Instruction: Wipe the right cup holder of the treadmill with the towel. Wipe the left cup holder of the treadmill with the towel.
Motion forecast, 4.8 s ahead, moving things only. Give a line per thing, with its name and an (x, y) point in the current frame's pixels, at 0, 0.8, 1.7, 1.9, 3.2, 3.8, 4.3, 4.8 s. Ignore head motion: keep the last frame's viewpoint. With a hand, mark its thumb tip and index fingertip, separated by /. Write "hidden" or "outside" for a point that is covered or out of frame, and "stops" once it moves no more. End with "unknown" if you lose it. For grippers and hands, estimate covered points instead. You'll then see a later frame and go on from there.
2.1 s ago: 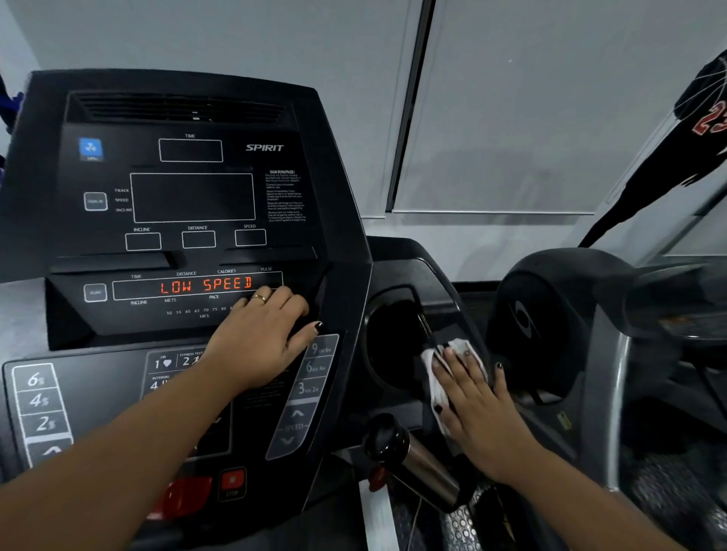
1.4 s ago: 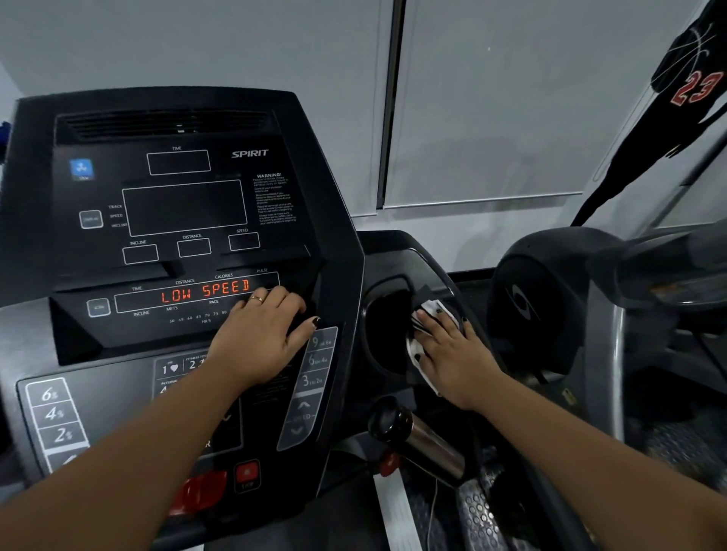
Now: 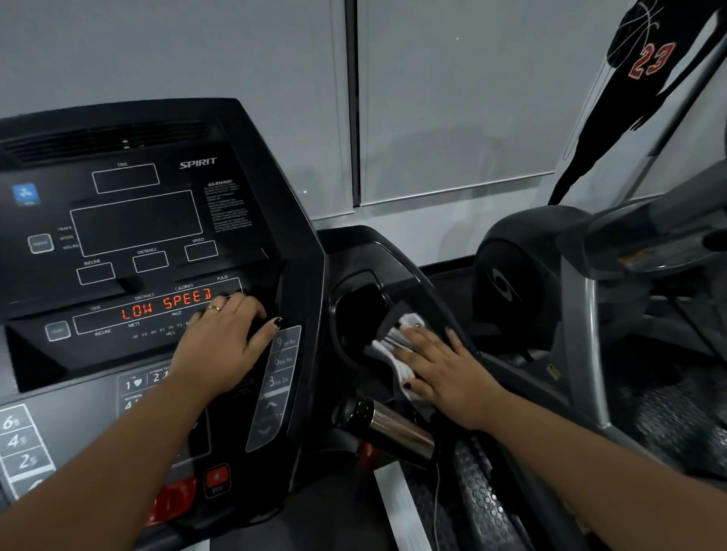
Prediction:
grey towel with black and white stripes: (398, 347) (447, 294) outside outside (25, 423) outside (16, 413) outside
left hand: (275, 320)/(261, 321) (272, 330)/(260, 324) outside outside (20, 441)/(42, 417) outside (28, 407)/(52, 412) outside
right hand: (407, 379)/(394, 345) (455, 289)/(454, 282) (49, 359)/(38, 344) (51, 371)/(34, 360) (58, 388)/(76, 376) (63, 389)/(81, 374) (49, 392)/(81, 370) (36, 430)/(60, 369)

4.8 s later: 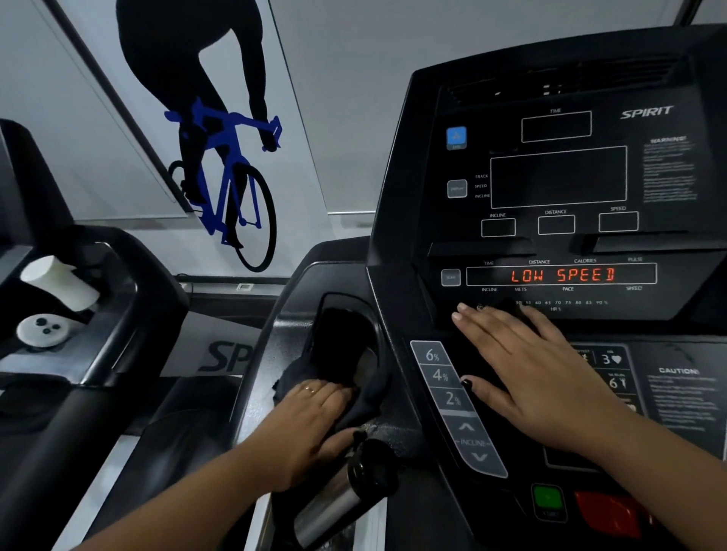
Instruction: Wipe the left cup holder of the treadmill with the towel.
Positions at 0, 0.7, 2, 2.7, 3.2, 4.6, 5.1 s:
grey towel with black and white stripes: (327, 384) (370, 344) (284, 342) (297, 314) (289, 344) (289, 338) (322, 286)
left hand: (361, 428)/(354, 403) (389, 349)/(382, 344) (330, 371)/(316, 323) (316, 328)/(303, 280) (312, 366)/(296, 323) (316, 354)/(300, 311) (348, 303)/(329, 258)
right hand: (467, 373)/(464, 316) (455, 404)/(451, 325) (457, 404)/(453, 327) (456, 402)/(452, 325) stops

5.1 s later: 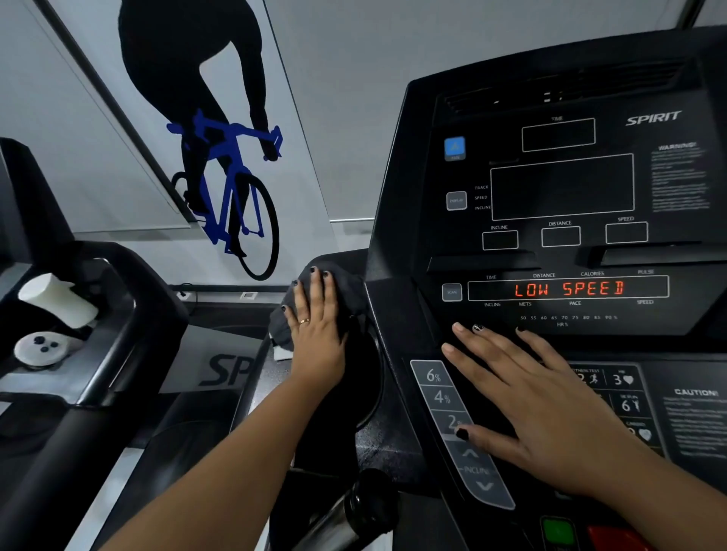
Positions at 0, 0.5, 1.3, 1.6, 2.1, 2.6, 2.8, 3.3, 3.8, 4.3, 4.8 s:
grey towel with black and white stripes: (320, 301) (330, 316) (308, 306) (327, 312) (372, 371) (378, 380) (356, 339) (376, 393) (368, 354) (373, 362) (346, 400)
left hand: (347, 319)/(326, 272) (345, 361)/(364, 304) (308, 308)/(282, 286) (365, 316)/(337, 276) (384, 401)/(392, 334) (380, 366)/(381, 374) (376, 339)/(394, 356) (380, 386)/(368, 401) (380, 356)/(381, 366) (370, 379)/(368, 355) (357, 392)/(342, 395)

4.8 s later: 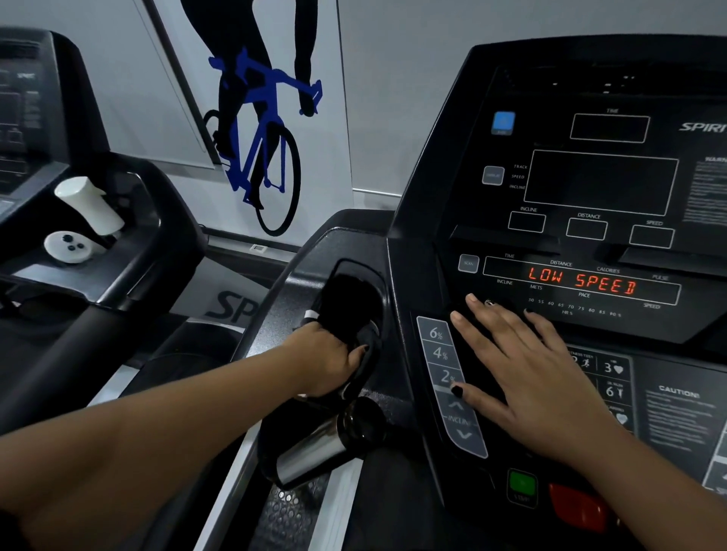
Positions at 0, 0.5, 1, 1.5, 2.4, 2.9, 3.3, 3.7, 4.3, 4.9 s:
grey towel with black and white stripes: (346, 347) (352, 325) (352, 309) (363, 325) (363, 341) (350, 361) (348, 313) (348, 369) (375, 298) (379, 327)
left hand: (359, 340)/(342, 342) (344, 349)/(359, 316) (343, 350)/(361, 317) (342, 351)/(360, 321) (349, 344)/(364, 356) (330, 358)/(334, 352) (328, 351)/(356, 331) (337, 361)/(334, 352) (388, 295)/(387, 314) (381, 330)/(367, 342)

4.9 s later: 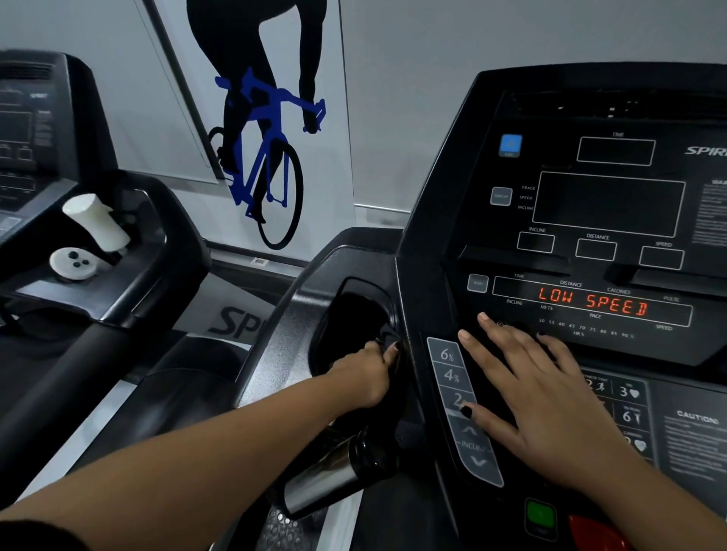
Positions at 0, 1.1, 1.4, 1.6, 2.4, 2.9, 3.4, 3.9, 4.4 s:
grey towel with black and white stripes: (386, 347) (372, 306) (361, 293) (379, 315) (346, 346) (357, 388) (381, 371) (351, 395) (384, 361)
left hand: (389, 349)/(374, 361) (369, 297)/(370, 318) (356, 288)/(363, 307) (383, 311)/(368, 326) (354, 367)/(326, 357) (378, 405)/(355, 379) (399, 379)/(377, 360) (363, 429)/(346, 377) (396, 346)/(378, 355)

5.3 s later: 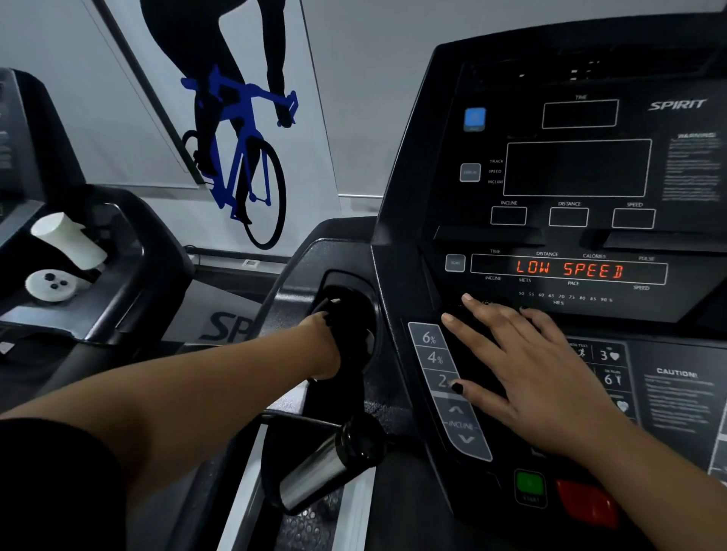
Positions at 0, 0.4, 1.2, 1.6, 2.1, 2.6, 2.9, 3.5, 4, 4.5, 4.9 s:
grey towel with black and white stripes: (344, 324) (345, 371) (363, 349) (362, 307) (360, 362) (338, 312) (334, 328) (355, 306) (338, 280) (336, 285) (353, 298)
left hand: (331, 348)/(336, 331) (343, 368)/(346, 383) (357, 343)/(368, 365) (371, 300)/(389, 314) (365, 362)/(355, 358) (315, 326)/(322, 317) (317, 365)/(315, 357) (346, 299)/(368, 304) (353, 273)/(365, 277) (325, 287)/(344, 298) (358, 284)/(358, 312)

